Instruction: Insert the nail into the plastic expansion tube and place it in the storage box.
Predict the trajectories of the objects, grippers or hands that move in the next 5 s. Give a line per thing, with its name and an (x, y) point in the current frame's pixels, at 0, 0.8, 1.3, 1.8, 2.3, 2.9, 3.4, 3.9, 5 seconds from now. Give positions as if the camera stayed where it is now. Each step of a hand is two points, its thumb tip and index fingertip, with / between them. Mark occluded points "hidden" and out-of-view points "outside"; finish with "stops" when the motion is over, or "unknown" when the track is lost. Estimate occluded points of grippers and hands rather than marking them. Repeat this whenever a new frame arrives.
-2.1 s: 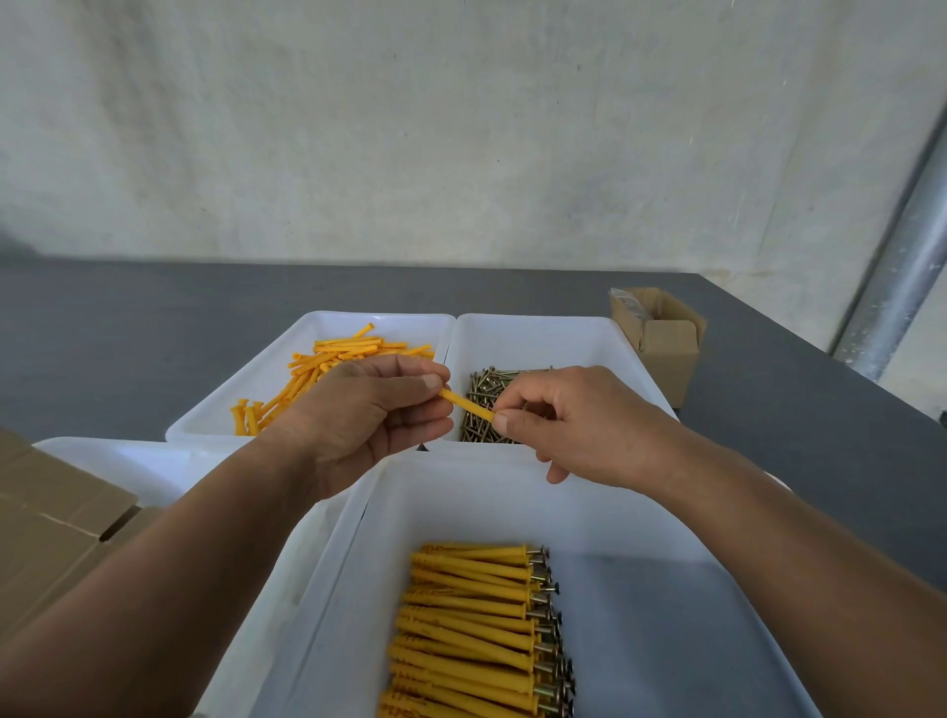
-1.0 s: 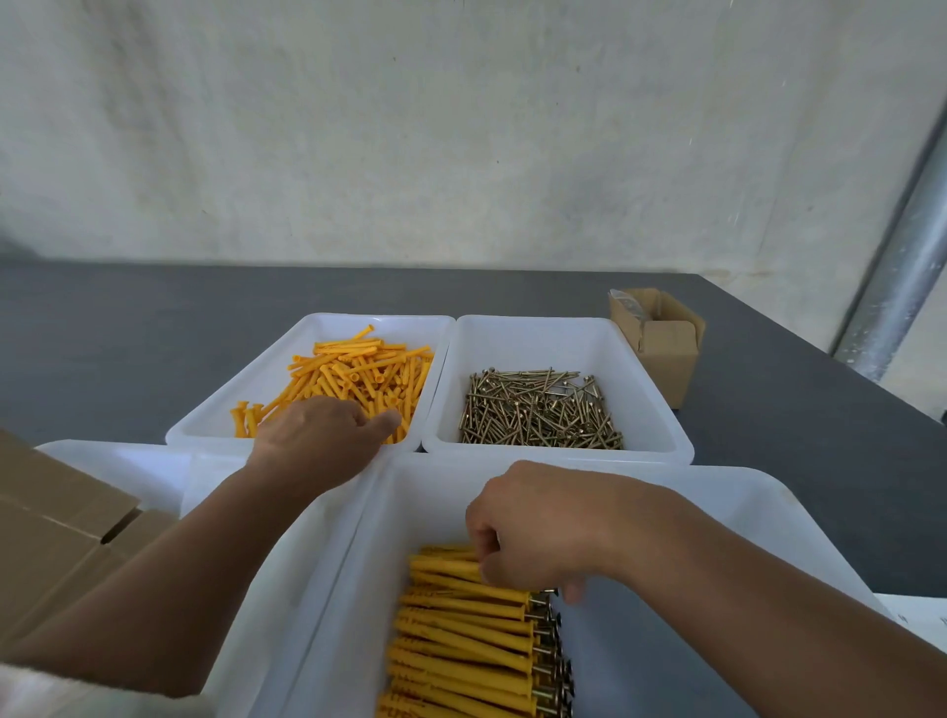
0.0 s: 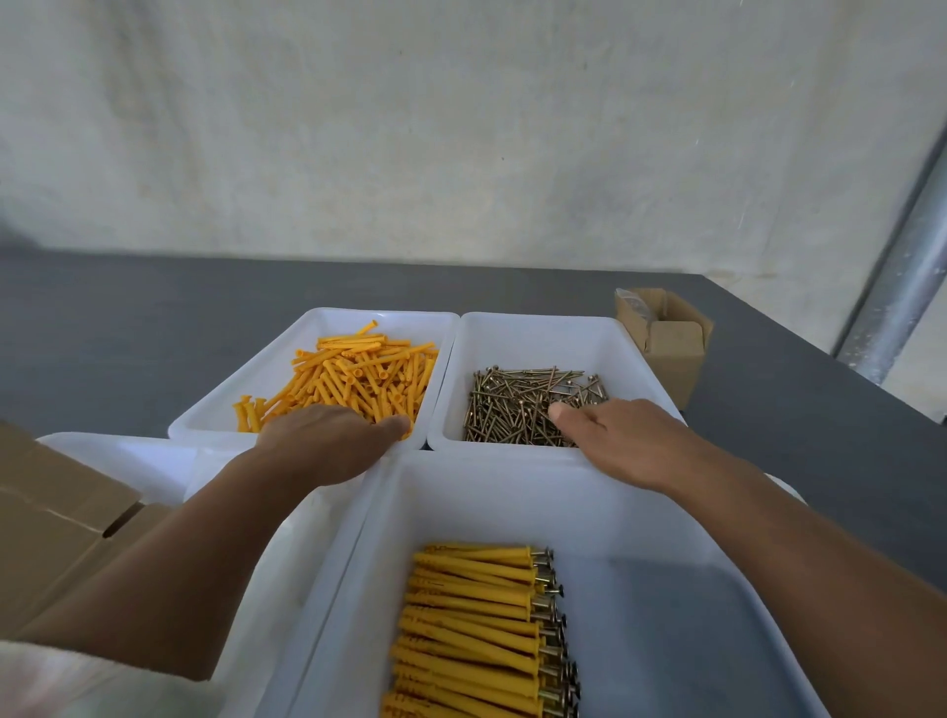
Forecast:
yellow expansion tube: hidden hidden hidden (412, 383) (475, 382) (477, 397) (482, 410) (490, 425) (463, 551)
metal nail: hidden hidden hidden (568, 374) (537, 342) (518, 377) (521, 393) hidden hidden
left hand: (404, 413)/(358, 459) (398, 410)/(363, 444) (388, 402)/(373, 438) (406, 389)/(425, 383) (463, 409)/(484, 404) (463, 420)/(479, 419) (466, 423)/(481, 425) (475, 434)/(485, 434) (396, 395)/(378, 414)
right hand: (547, 398)/(576, 455) (536, 414)/(540, 438) (540, 426)/(590, 459) (554, 384)/(535, 380) (534, 345)/(502, 333) (530, 372)/(503, 372) (513, 379)/(500, 384) (505, 415)/(474, 402) (507, 528)/(501, 531)

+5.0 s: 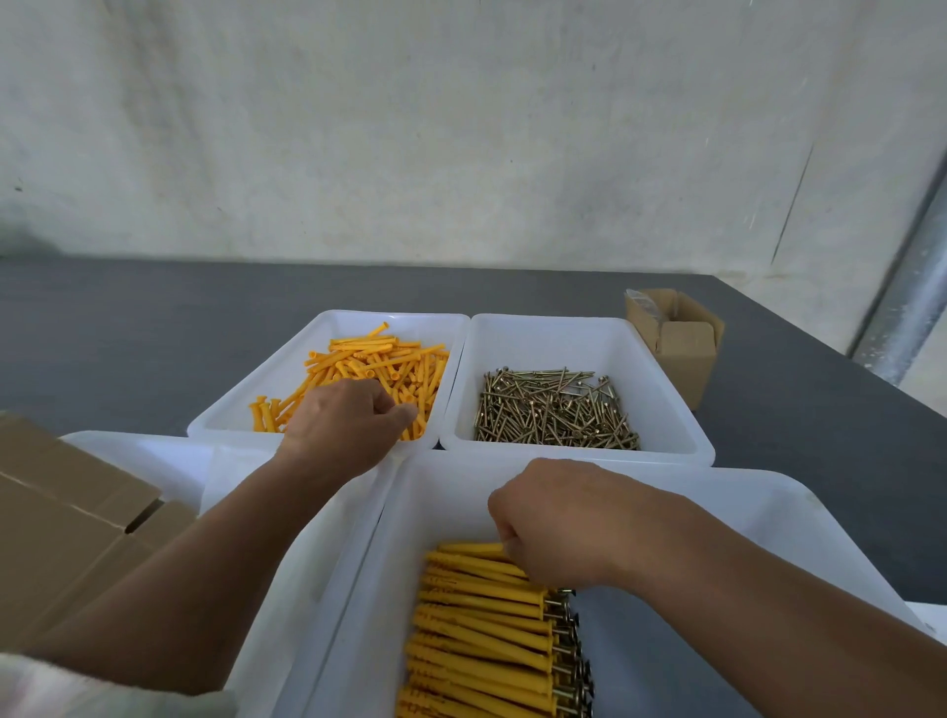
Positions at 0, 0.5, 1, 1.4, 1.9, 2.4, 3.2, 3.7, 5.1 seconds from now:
yellow expansion tube: hidden hidden hidden hidden hidden hidden (386, 316) (423, 372) (471, 398)
metal nail: hidden hidden hidden hidden hidden hidden (558, 377) (493, 406) hidden
left hand: (408, 396)/(390, 414) (421, 407)/(388, 438) (424, 412)/(387, 439) (423, 412)/(382, 447) (416, 413)/(370, 458) (387, 402)/(374, 435) (401, 338)/(404, 342) (414, 348)/(389, 322) (457, 373)/(446, 361)
right hand: (519, 527)/(513, 530) (514, 529)/(505, 536) (532, 394)/(572, 427) (553, 413)/(569, 434) (553, 415)/(578, 442) (556, 417)/(583, 464) (565, 387)/(534, 354) (513, 424)/(477, 386) (494, 432)/(483, 407)

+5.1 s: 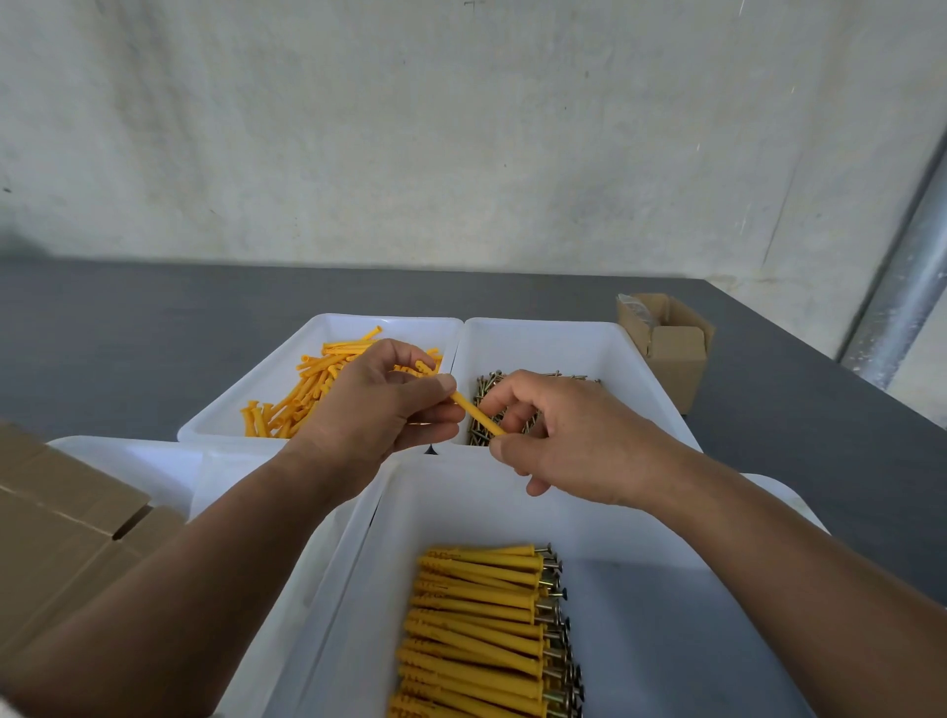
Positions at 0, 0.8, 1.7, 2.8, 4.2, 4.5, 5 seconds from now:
yellow expansion tube: (463, 403) (466, 551) hidden hidden hidden hidden hidden
yellow expansion tube: hidden hidden hidden hidden (410, 386) (430, 408) (472, 476)
left hand: (450, 378)/(438, 366) (401, 378)/(398, 386) (409, 418)/(368, 446) (394, 413)/(365, 448) (410, 356)/(418, 345) (438, 374)/(440, 357) (502, 451)/(522, 426)
right hand: (486, 437)/(475, 412) (504, 557)/(495, 554) (548, 414)/(586, 449) (546, 420)/(569, 436) (594, 414)/(565, 419) (571, 399)/(533, 348) (535, 366)/(546, 305)

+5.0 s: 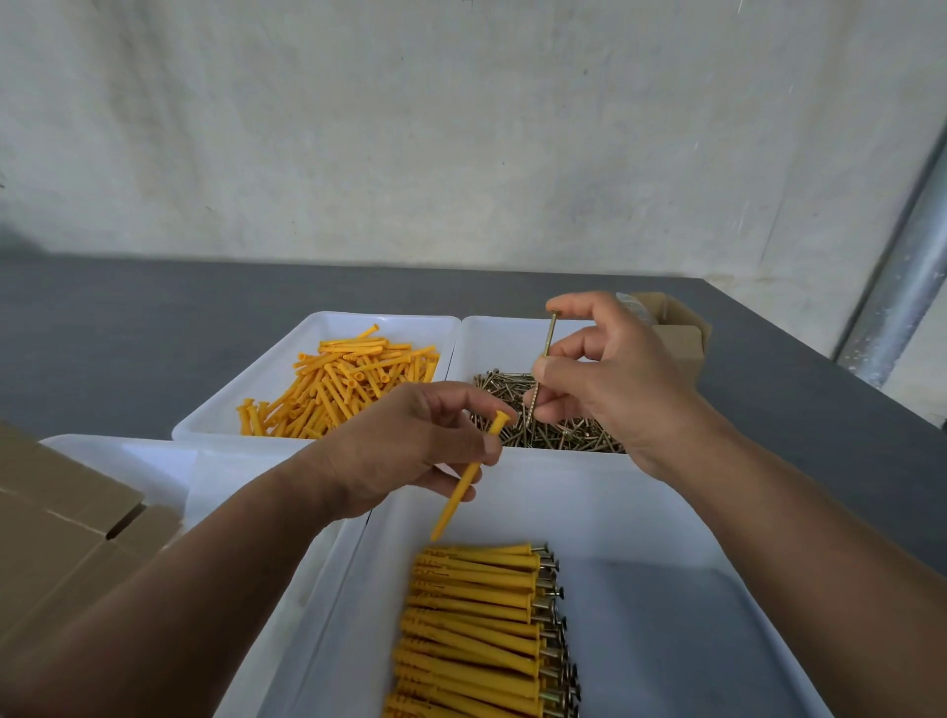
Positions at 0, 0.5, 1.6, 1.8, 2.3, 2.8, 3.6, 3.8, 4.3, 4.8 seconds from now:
yellow expansion tube: (469, 475) (476, 493) (470, 473) (466, 476) (470, 508) (475, 544) (487, 540) stops
metal nail: (542, 367) (534, 371) (513, 404) (515, 411) hidden hidden hidden hidden hidden hidden
left hand: (499, 450)/(519, 425) (514, 456)/(525, 443) (501, 435)/(503, 427) (500, 440)/(505, 433) (454, 403)/(452, 405) (404, 402)/(385, 424) (423, 410)/(385, 442) (421, 411)/(382, 448) (414, 403)/(373, 445) (378, 414)/(378, 401)
right hand: (533, 364)/(544, 304) (524, 361)/(545, 311) (513, 381)/(511, 389) (512, 399)/(486, 399) (519, 483)/(518, 490) (532, 515)/(523, 524) (535, 416)/(546, 447) (532, 416)/(550, 442) (534, 416)/(549, 446) (535, 419)/(585, 472)

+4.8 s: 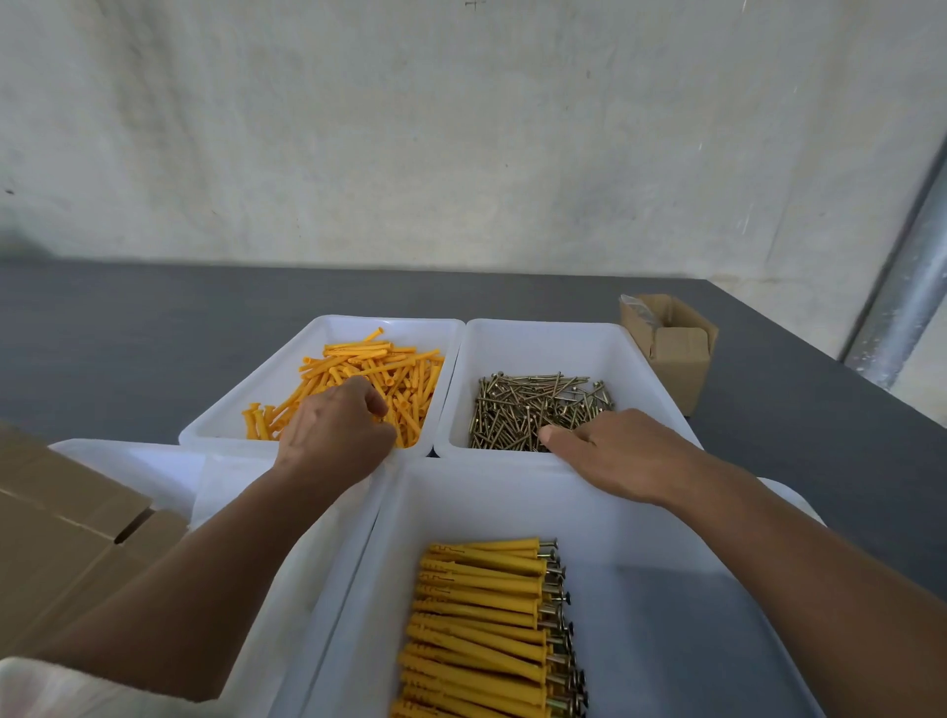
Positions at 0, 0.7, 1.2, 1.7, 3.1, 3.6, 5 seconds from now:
yellow expansion tube: hidden hidden (395, 412) (425, 443) (436, 468) (457, 487) (493, 544)
metal nail: hidden (541, 428) (523, 381) (524, 375) (505, 433) hidden hidden
left hand: (382, 418)/(383, 405) (392, 364)/(396, 351) (399, 354)/(413, 345) (460, 398)/(480, 399) (493, 440)/(498, 421) (452, 406)/(457, 397) (412, 416)/(368, 457)
right hand: (540, 422)/(590, 476) (572, 411)/(541, 418) (575, 362)/(546, 366) (581, 363)/(552, 365) (503, 437)/(473, 429) (514, 471)/(508, 489) (520, 407)/(557, 437)

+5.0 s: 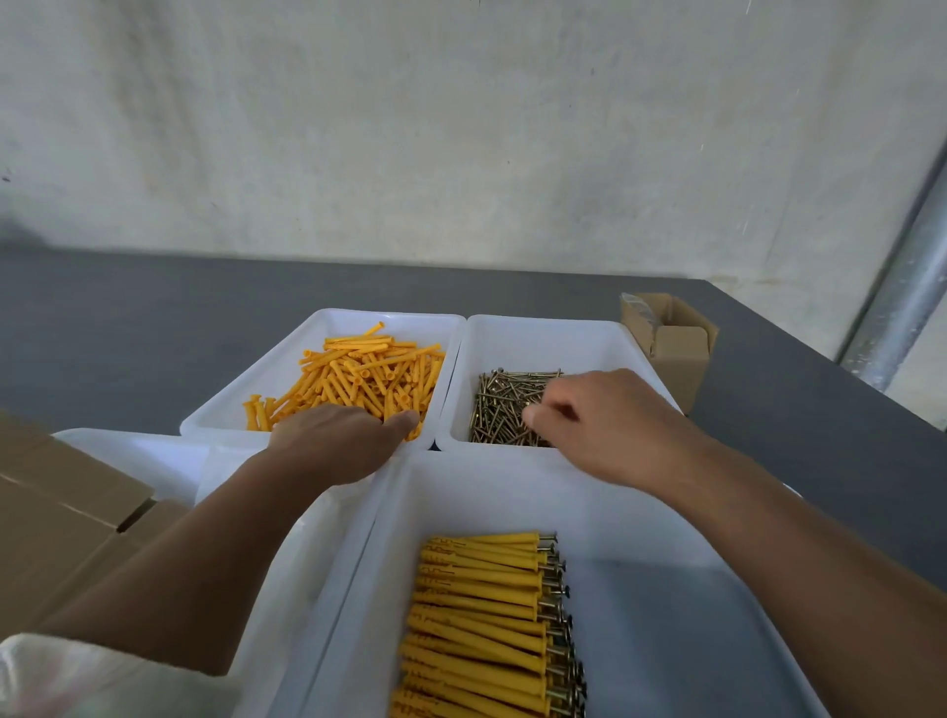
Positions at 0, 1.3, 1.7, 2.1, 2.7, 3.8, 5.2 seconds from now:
yellow expansion tube: hidden hidden hidden hidden (439, 384) (452, 430) (448, 445)
left hand: (413, 410)/(368, 450) (353, 419)/(358, 422) (350, 413)/(367, 407) (349, 398)/(375, 385) (410, 344)/(413, 339) (455, 379)/(457, 379) (461, 390)/(465, 391)
right hand: (523, 402)/(559, 433) (550, 418)/(575, 434) (550, 420)/(574, 429) (549, 421)/(560, 455) (539, 429)/(542, 458) (512, 426)/(565, 479) (520, 427)/(565, 462)

